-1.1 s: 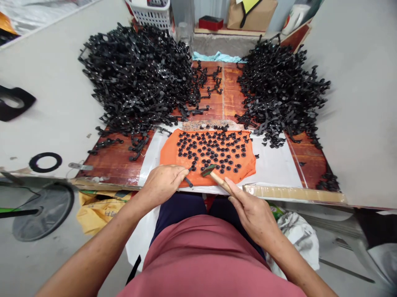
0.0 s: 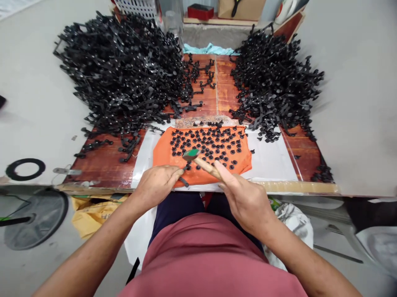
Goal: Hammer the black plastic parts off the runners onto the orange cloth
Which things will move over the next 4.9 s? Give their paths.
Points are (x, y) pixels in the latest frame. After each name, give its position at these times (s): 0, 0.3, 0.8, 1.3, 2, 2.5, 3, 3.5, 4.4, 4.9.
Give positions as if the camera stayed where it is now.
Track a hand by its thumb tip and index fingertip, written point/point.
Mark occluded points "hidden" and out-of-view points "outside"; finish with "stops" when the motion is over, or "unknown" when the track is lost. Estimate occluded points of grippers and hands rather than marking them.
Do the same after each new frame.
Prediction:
wooden-handled hammer with green head: (203, 164) (202, 161) (199, 168) (219, 164) (214, 182) (218, 185) (217, 185) (218, 182) (211, 168) (216, 163)
branched black plastic runner: (182, 177) (181, 176) (182, 177) (174, 176) (159, 177) (185, 179) (193, 178) stops
left hand: (181, 172)/(177, 184) (181, 171)/(177, 184) (181, 172)/(174, 184) (175, 171)/(168, 186) (170, 176)/(157, 191) (184, 172)/(177, 187) (191, 172)/(187, 183) stops
right hand: (223, 186)/(211, 166) (223, 185)/(211, 164) (221, 187)/(210, 168) (223, 186)/(225, 193) (226, 199)/(218, 188) (230, 203)/(222, 190) (229, 204)/(222, 191) (232, 201)/(224, 188) (233, 190)/(223, 169) (236, 187)/(228, 164)

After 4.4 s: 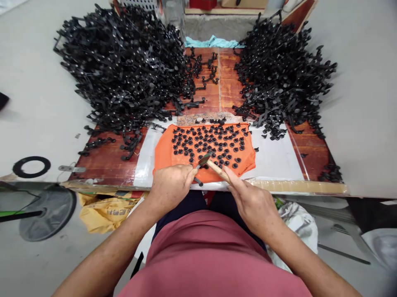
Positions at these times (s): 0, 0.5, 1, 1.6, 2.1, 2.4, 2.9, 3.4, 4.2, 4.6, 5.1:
wooden-handled hammer with green head: (214, 167) (219, 161) (219, 163) (217, 162) (190, 152) (178, 164) (186, 159) (206, 176) stops
branched black plastic runner: (195, 177) (193, 176) (194, 177) (194, 176) (178, 182) (161, 190) (169, 181) (167, 183) (181, 178) stops
left hand: (194, 171)/(189, 181) (193, 170)/(190, 179) (192, 171)/(188, 182) (193, 170)/(185, 183) (178, 177)/(179, 191) (159, 190)/(165, 199) (167, 180)/(166, 194) (172, 177)/(168, 191) (178, 180)/(169, 195) stops
right hand: (237, 189)/(226, 168) (240, 187)/(232, 162) (236, 188)/(227, 165) (236, 186)/(227, 164) (210, 170)/(209, 171) (202, 172)/(201, 172) (198, 178)/(195, 174) (220, 194)/(212, 188) (220, 196)/(213, 187) (220, 196)/(213, 188) (223, 195)/(215, 186)

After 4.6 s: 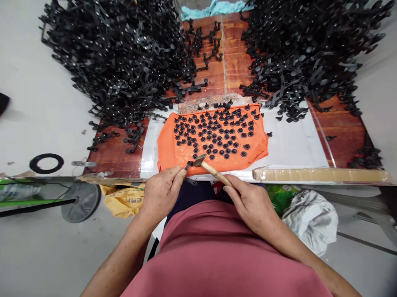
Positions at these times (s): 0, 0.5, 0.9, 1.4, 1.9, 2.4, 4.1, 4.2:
wooden-handled hammer with green head: (210, 168) (212, 167) (206, 164) (202, 167) (216, 166) (199, 166) (321, 146) (259, 162)
branched black plastic runner: (186, 169) (186, 170) (186, 170) (185, 172) (186, 169) (185, 175) (175, 171) (178, 168)
left hand: (183, 172)/(174, 186) (184, 171)/(175, 184) (184, 170)/(174, 183) (184, 170)/(174, 183) (183, 170)/(173, 183) (183, 169)/(175, 183) (175, 166)/(172, 179) (177, 164)/(171, 178)
right hand: (228, 186)/(221, 178) (231, 185)/(222, 176) (231, 186)/(221, 164) (229, 184)/(217, 164) (231, 184)/(220, 163) (224, 182)/(215, 162) (317, 177)/(310, 159) (275, 190)/(267, 169)

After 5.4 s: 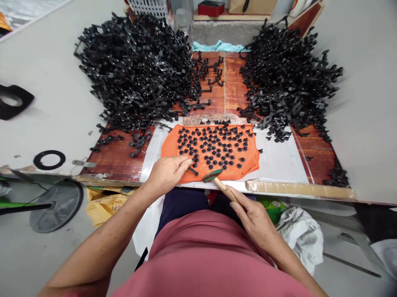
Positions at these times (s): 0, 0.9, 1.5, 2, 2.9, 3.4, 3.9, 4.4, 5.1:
wooden-handled hammer with green head: (221, 185) (224, 164) (210, 158) (208, 158) (182, 154) (179, 154) (182, 161) (205, 180) (202, 178)
branched black plastic runner: (190, 167) (191, 169) (193, 169) (192, 171) (163, 190) (145, 195) (150, 190) (172, 180) (176, 179)
left hand: (190, 162)/(181, 172) (191, 163)/(183, 174) (191, 162)/(190, 171) (191, 163)/(190, 172) (165, 180)/(171, 195) (147, 186)/(153, 199) (147, 187)/(155, 195) (171, 178)/(172, 189) (174, 179)/(168, 191)
right hand: (233, 204)/(226, 186) (241, 187)/(233, 166) (231, 178)/(222, 157) (227, 178)/(216, 157) (198, 157)/(198, 160) (195, 161)/(200, 165) (197, 175)/(193, 169) (222, 199)/(214, 182) (222, 195)/(212, 177)

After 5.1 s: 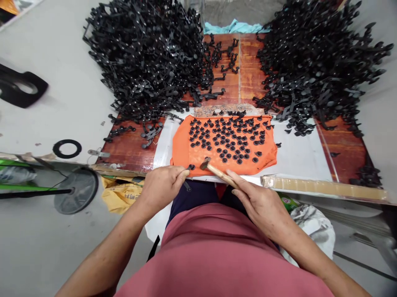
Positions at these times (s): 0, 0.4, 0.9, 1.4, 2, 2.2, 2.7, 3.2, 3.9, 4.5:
wooden-handled hammer with green head: (216, 172) (202, 171) (203, 169) (191, 164) (237, 173) (233, 176) (232, 176) (225, 158) (219, 160) (229, 155)
branched black plastic runner: (188, 172) (186, 176) (187, 174) (189, 179) (197, 161) stops
left hand: (187, 172)/(180, 183) (187, 172)/(181, 185) (186, 172)/(181, 184) (191, 177)/(195, 172) (195, 159)/(191, 168) (196, 159)/(192, 168) (197, 162)/(193, 169) (199, 161)/(192, 170) (199, 161)/(191, 171) (197, 160)/(194, 168)
right hand: (237, 190)/(227, 171) (227, 188)/(215, 168) (223, 185)/(214, 167) (202, 190)/(203, 189) (253, 194)/(243, 179) (249, 198)/(239, 181) (251, 196)/(241, 179) (247, 181)/(235, 159) (245, 181)/(232, 159) (244, 179)/(235, 160)

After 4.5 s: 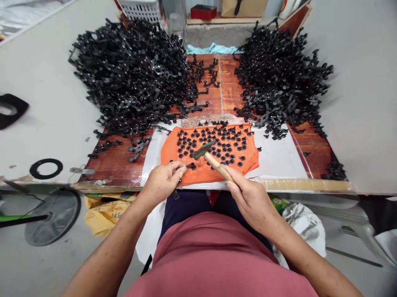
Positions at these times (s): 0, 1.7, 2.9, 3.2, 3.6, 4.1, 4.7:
wooden-handled hammer with green head: (213, 162) (196, 173) (201, 173) (235, 167) (228, 187) (227, 188) (218, 190)
branched black plastic runner: (185, 170) (174, 181) (200, 206) (186, 172) (188, 175) (172, 168) (171, 175)
left hand: (185, 169)/(182, 177) (174, 189)/(183, 189) (195, 205)/(204, 195) (189, 171)/(193, 168) (188, 155)/(190, 157) (172, 148)/(173, 149) (172, 154)/(175, 156)
right hand: (229, 183)/(220, 166) (218, 189)/(207, 172) (202, 202)/(203, 203) (237, 189)/(231, 193) (239, 204)/(231, 192) (238, 205)/(230, 192) (230, 206)/(222, 197)

